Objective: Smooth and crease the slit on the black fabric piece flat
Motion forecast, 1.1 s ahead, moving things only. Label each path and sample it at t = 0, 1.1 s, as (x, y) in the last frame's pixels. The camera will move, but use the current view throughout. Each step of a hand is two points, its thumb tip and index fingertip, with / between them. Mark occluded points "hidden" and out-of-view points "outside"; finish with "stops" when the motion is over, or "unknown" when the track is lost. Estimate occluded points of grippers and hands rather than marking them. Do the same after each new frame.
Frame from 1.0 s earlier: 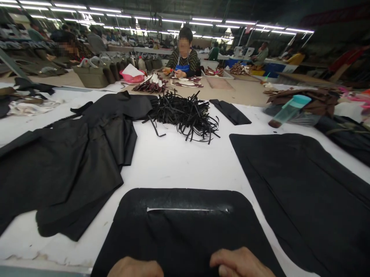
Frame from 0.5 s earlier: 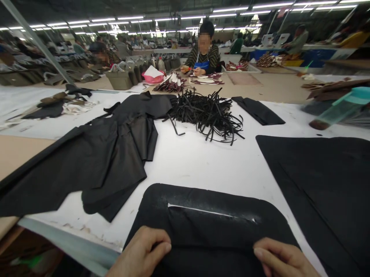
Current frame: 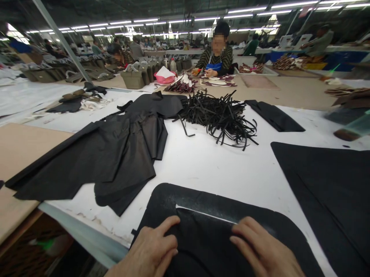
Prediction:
left hand: (167, 247)/(170, 257) (158, 257)/(166, 253)
right hand: (226, 232)/(221, 237) (182, 203)/(179, 209)

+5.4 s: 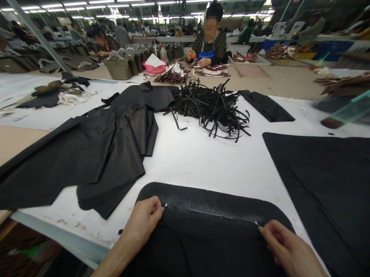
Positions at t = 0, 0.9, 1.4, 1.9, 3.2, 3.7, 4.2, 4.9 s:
black fabric panel with a slit: (208, 232) (202, 233) (206, 237) (207, 239) (208, 237) (211, 244) (209, 241) (205, 233)
right hand: (260, 229)/(268, 245) (266, 232)/(272, 238) (264, 230)/(274, 241) (238, 243)/(221, 224) (283, 260)/(259, 232) unknown

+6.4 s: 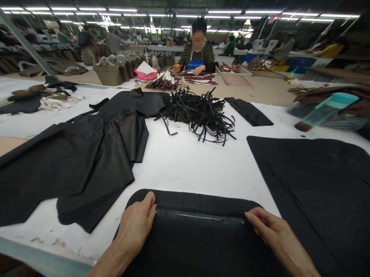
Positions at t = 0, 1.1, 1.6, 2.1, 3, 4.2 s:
left hand: (152, 206)/(153, 209) (151, 225)/(174, 209) unknown
right hand: (249, 215)/(256, 231) (247, 213)/(254, 228) (248, 216)/(252, 227) (248, 218)/(254, 224) (218, 225)/(203, 210) (218, 229)/(205, 212)

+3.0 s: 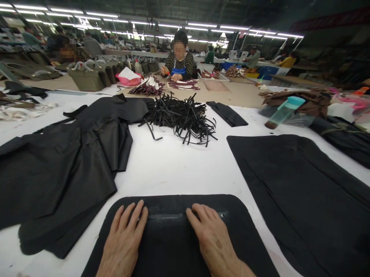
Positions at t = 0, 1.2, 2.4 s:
left hand: (130, 232)/(147, 210) (159, 227)/(173, 216) (118, 230)/(134, 215)
right hand: (202, 223)/(187, 211) (203, 228)/(190, 213) (245, 223)/(229, 213)

